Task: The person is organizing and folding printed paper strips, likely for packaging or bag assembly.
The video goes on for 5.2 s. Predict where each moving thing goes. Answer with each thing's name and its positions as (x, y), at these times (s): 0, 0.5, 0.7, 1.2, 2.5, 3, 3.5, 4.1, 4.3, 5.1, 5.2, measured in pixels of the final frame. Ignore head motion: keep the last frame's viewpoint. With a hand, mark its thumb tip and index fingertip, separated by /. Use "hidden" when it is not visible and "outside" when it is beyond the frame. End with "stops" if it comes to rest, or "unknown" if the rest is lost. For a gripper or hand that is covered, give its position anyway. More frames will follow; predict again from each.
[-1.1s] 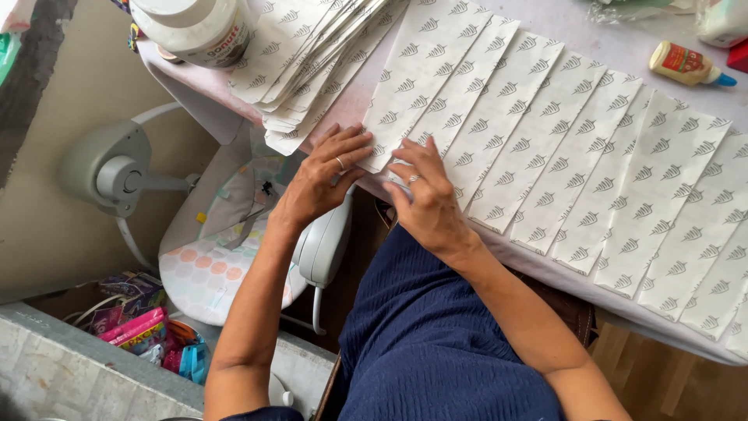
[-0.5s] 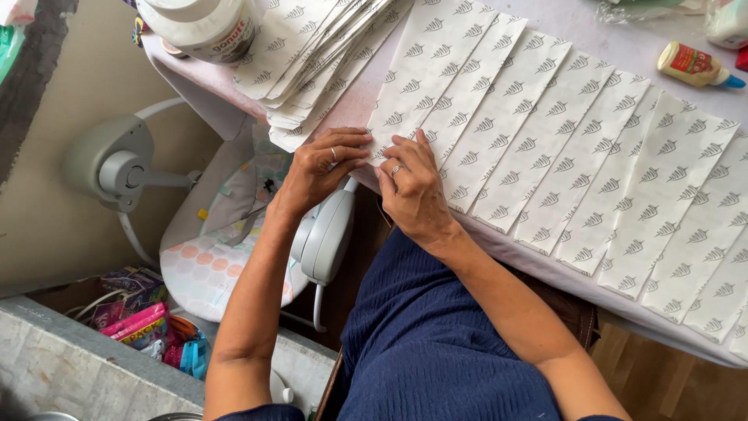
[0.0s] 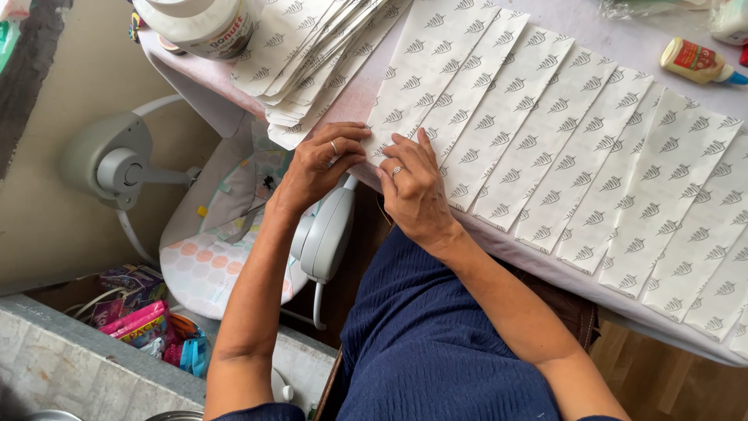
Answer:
printed white paper strip: (345, 69) (345, 69) (345, 69) (345, 69) (345, 69) (345, 69) (364, 50) (391, 44) (397, 51) (410, 44) (411, 41)
left hand: (367, 155)/(363, 155) (374, 152)/(370, 147) (361, 142)/(370, 144) (352, 82)/outside (344, 52)/(324, 27) (340, 41)/(317, 14) (346, 77)/(338, 73) (372, 72)/(373, 76) (377, 84)/(377, 85) (407, 83)/(413, 49) (409, 88)/(410, 53)
right hand: (376, 168)/(383, 168) (380, 164)/(388, 167) (382, 166)/(390, 166) (389, 165)/(391, 169) (393, 166)/(392, 166) (391, 165)/(392, 166) (385, 165)/(384, 159) (390, 163)/(381, 158) (392, 162)/(379, 156) (408, 166)/(380, 150) (407, 165)/(381, 150)

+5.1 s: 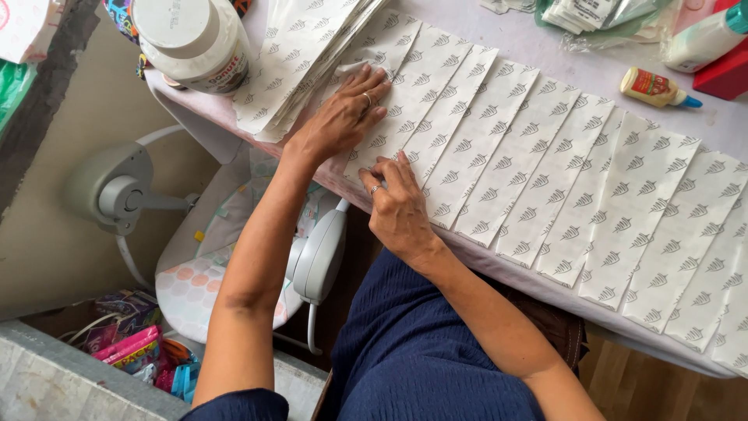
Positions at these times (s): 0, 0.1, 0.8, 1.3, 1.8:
left hand: (385, 111)/(390, 81) (387, 116)/(388, 84) (397, 59)/(397, 29) (388, 37)/(394, 26) (352, 168)/(343, 132)
right hand: (388, 186)/(362, 172) (387, 185)/(362, 172) (388, 183)/(362, 169) (386, 183)/(360, 168) (371, 189)/(356, 170)

